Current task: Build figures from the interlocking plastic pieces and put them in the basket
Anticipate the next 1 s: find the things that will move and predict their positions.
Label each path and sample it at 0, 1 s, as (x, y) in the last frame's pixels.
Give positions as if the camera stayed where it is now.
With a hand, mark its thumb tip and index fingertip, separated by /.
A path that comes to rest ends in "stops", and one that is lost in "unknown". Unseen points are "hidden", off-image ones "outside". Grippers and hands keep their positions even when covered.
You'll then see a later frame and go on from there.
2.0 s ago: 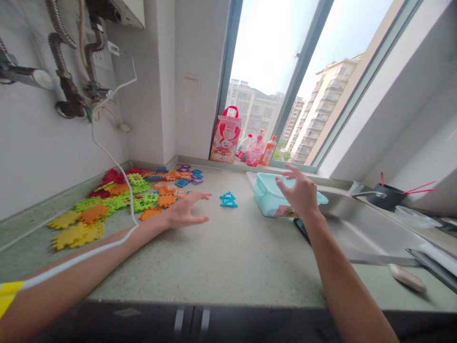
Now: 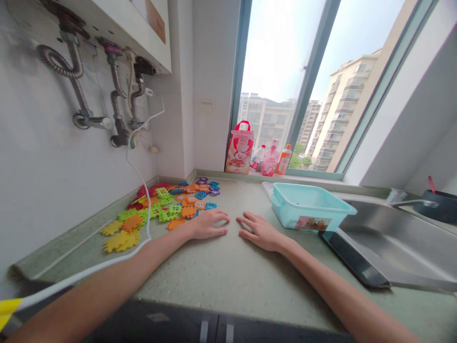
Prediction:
right hand: (241, 232)/(237, 219) (251, 232)/(246, 223)

